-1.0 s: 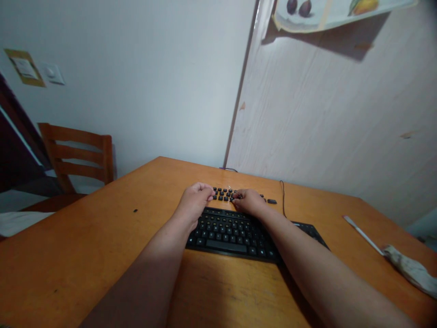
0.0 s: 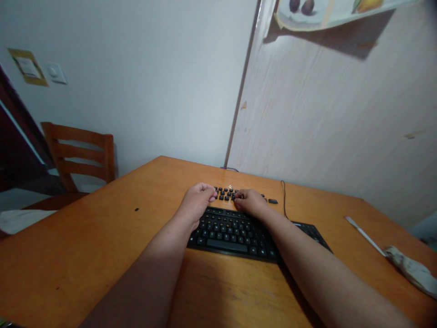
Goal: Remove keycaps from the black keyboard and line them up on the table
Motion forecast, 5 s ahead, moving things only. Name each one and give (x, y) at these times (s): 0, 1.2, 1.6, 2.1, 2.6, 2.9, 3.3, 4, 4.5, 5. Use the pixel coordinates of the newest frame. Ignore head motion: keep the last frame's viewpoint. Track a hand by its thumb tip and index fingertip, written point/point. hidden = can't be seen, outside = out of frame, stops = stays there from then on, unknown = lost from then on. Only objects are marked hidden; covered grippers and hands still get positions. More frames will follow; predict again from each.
wire keycap puller: (234, 191) (233, 191) (237, 191) (236, 192) (235, 192) (237, 191) (236, 192) (236, 192) (258, 184) (268, 191)
right hand: (238, 203)/(236, 202) (234, 199)/(232, 198) (238, 199)/(237, 199) (236, 199)/(235, 198) (234, 198)/(232, 197) (238, 198)/(236, 197) (237, 201)/(235, 201) (236, 201)/(235, 201) (251, 182)/(245, 190) (260, 183)/(254, 193)

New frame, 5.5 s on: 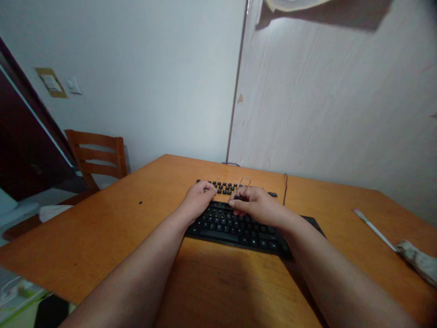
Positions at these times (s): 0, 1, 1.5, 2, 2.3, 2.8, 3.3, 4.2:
wire keycap puller: (240, 191) (240, 196) (244, 196) (250, 190) (249, 190) (253, 183) (237, 196) (243, 189)
black keycap: hidden hidden hidden (229, 201) (226, 198) (225, 197) (225, 196) (238, 193)
left hand: (217, 191)/(215, 194) (220, 195)/(219, 197) (224, 203)/(224, 205) (226, 200)/(227, 199) (228, 201)/(228, 197) (225, 201)/(224, 194) (226, 202)/(225, 194) (212, 184)/(212, 185)
right hand: (231, 204)/(231, 206) (225, 204)/(230, 210) (232, 204)/(234, 208) (237, 193)/(241, 197) (232, 191)/(237, 197) (242, 183)/(240, 193) (230, 202)/(229, 197) (242, 197)/(243, 198)

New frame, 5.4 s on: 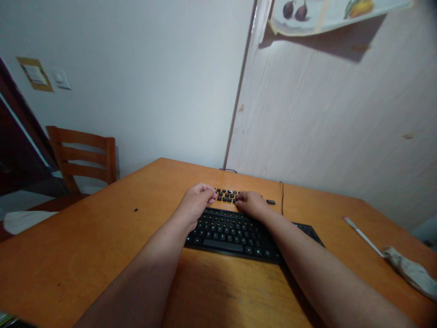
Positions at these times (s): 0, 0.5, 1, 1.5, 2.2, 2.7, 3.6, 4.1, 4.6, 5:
wire keycap puller: (236, 194) (244, 195) (264, 199) (254, 203) (245, 211) (247, 208) (255, 207) (259, 204) (260, 201) (263, 200)
left hand: (215, 191)/(214, 193) (216, 192)/(216, 194) (222, 200)/(221, 203) (224, 202)/(223, 205) (225, 203)/(225, 205) (229, 206)/(228, 209) (231, 218)/(233, 217) (230, 219)/(233, 218) (227, 220)/(231, 218) (224, 226)/(231, 224)
right hand: (239, 203)/(237, 203) (243, 194)/(244, 197) (259, 189)/(254, 204) (246, 213)/(246, 220) (240, 221)/(237, 226) (235, 213)/(240, 220) (242, 213)/(245, 217) (251, 204)/(252, 210) (251, 198)/(254, 206) (256, 195)/(254, 208)

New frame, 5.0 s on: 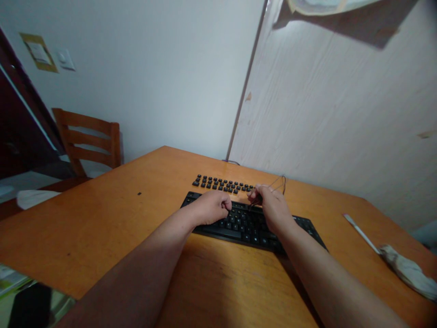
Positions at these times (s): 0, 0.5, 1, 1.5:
wire keycap puller: (264, 190) (246, 192) (254, 187) (253, 188)
black keycap: (226, 207) (231, 197) (236, 197) (236, 198)
left hand: (223, 214)/(230, 212) (232, 202)/(232, 195) (234, 201)/(236, 197) (234, 202)/(238, 199)
right hand: (257, 185)/(254, 198) (240, 196)/(243, 208) (240, 196)/(244, 201) (238, 198)/(244, 202)

